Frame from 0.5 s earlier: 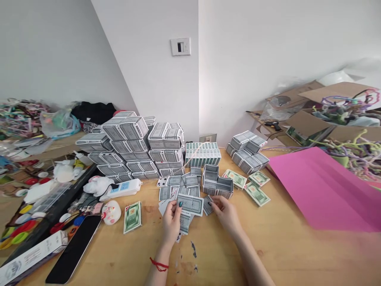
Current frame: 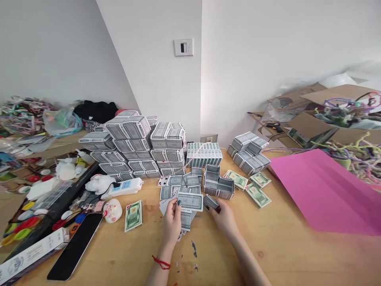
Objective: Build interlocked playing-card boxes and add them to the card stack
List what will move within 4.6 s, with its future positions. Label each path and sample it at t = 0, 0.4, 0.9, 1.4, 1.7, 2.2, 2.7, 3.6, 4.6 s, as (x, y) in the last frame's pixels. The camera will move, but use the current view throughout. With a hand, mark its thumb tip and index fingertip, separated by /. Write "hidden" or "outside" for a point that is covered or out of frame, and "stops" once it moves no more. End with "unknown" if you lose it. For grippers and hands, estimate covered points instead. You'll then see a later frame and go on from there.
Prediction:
folded gray-backed playing card: (211, 203) (209, 202) (206, 205) (206, 205) (207, 204) (203, 205) (204, 205) hidden hidden
right hand: (211, 209)/(212, 208) (208, 204)/(210, 202) (206, 208)/(207, 206) (207, 208)/(207, 206) (208, 205)/(207, 204) (204, 207)/(202, 208) (204, 205)/(203, 207) (204, 204)/(204, 206) (202, 206)/(203, 213)

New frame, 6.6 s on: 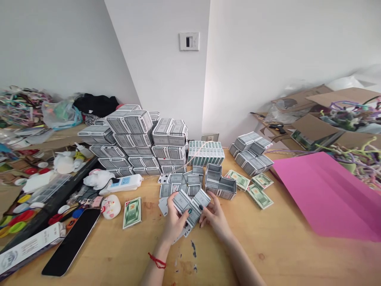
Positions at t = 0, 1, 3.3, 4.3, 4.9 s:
interlocked playing-card assembly: (190, 209) (189, 210) (168, 201) hidden (176, 203)
gray-backed playing card: hidden hidden (190, 210) (200, 211) (205, 208)
left hand: (189, 209)/(178, 194) (186, 210)/(178, 195) (175, 205)/(175, 200) unknown
right hand: (202, 207)/(206, 195) (205, 205)/(204, 199) (184, 239)/(183, 211) (200, 214)/(200, 213) (206, 211)/(210, 199)

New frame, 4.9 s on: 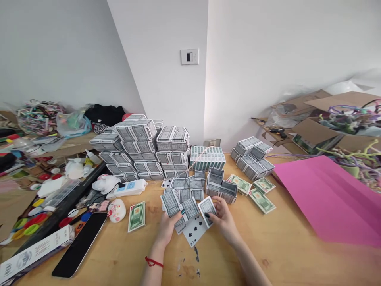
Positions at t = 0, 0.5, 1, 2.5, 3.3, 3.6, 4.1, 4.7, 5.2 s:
interlocked playing-card assembly: (179, 207) (181, 209) (186, 213) (186, 213) (189, 213) stops
gray-backed playing card: (207, 211) (209, 211) (213, 223) (212, 221) (209, 220) (207, 220) (207, 221) (204, 220) (203, 220)
left hand: (183, 212)/(183, 206) (185, 215)/(185, 206) (190, 220)/(191, 215) (190, 219)/(192, 211) (190, 218)/(194, 210) (190, 217)/(193, 209) (188, 211)/(192, 205) (188, 210)/(191, 209) (190, 211)/(194, 213)
right hand: (208, 214)/(212, 203) (211, 210)/(207, 204) (213, 217)/(205, 218) (214, 214)/(212, 217) (208, 214)/(212, 220) (209, 213)/(209, 219) (209, 214)/(208, 220) (210, 211)/(205, 212) (209, 210)/(203, 212)

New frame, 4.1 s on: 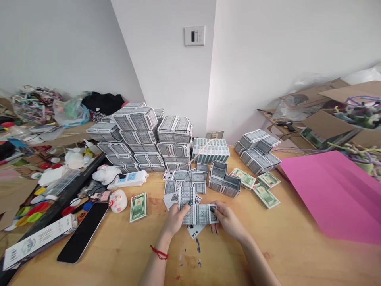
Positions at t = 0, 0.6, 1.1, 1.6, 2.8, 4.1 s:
left hand: (190, 204)/(194, 198) (189, 203)/(193, 202) (192, 204)/(196, 206) (196, 210)/(197, 203) (194, 209)/(194, 204) unknown
right hand: (211, 208)/(210, 214) (213, 204)/(207, 205) (211, 204)/(205, 205) (213, 203)/(206, 202) (207, 206)/(204, 205) (199, 230)/(197, 210)

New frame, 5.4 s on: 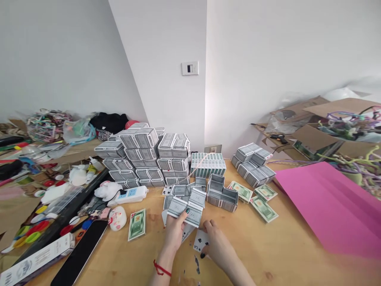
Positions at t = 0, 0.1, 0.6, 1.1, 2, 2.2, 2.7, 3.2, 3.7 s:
interlocked playing-card assembly: (186, 207) (190, 203) (186, 196) (191, 209) (196, 205) (188, 216) (179, 211) (174, 210) (172, 210)
five of spades playing card: (202, 241) (201, 241) (201, 226) (203, 222) (203, 222) (200, 231) (202, 226) (193, 226) (193, 234)
left hand: (187, 211)/(182, 200) (189, 207)/(185, 196) (185, 199)/(181, 192) (179, 205)/(188, 206) (185, 209)/(189, 194) (180, 209)/(186, 193) (177, 202)/(176, 193) (169, 201)/(169, 195) (168, 201)/(169, 199)
right hand: (207, 254)/(203, 233) (208, 253)/(203, 232) (199, 220)/(201, 225) (204, 213)/(202, 217) (206, 212)/(201, 213) (200, 217)/(198, 224) (203, 213)/(199, 220) (201, 225)/(199, 229) (194, 227)/(194, 222)

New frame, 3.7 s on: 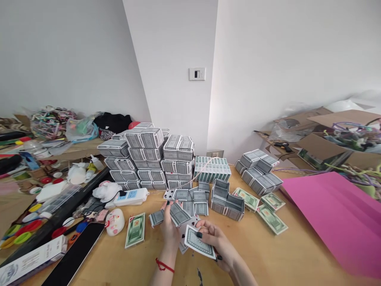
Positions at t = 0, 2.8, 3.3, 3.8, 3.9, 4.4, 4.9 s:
interlocked playing-card assembly: (174, 215) hidden hidden (176, 218) (176, 218) (177, 218) (182, 215)
five of spades playing card: (200, 242) (194, 243) (194, 243) (192, 239) (192, 236) (192, 237) (201, 220)
right hand: (199, 235)/(199, 229) (200, 269)/(194, 240) (200, 265)/(195, 241) (196, 262)/(192, 237) (195, 260)/(195, 236) (195, 253)/(193, 239) (211, 222)/(203, 230)

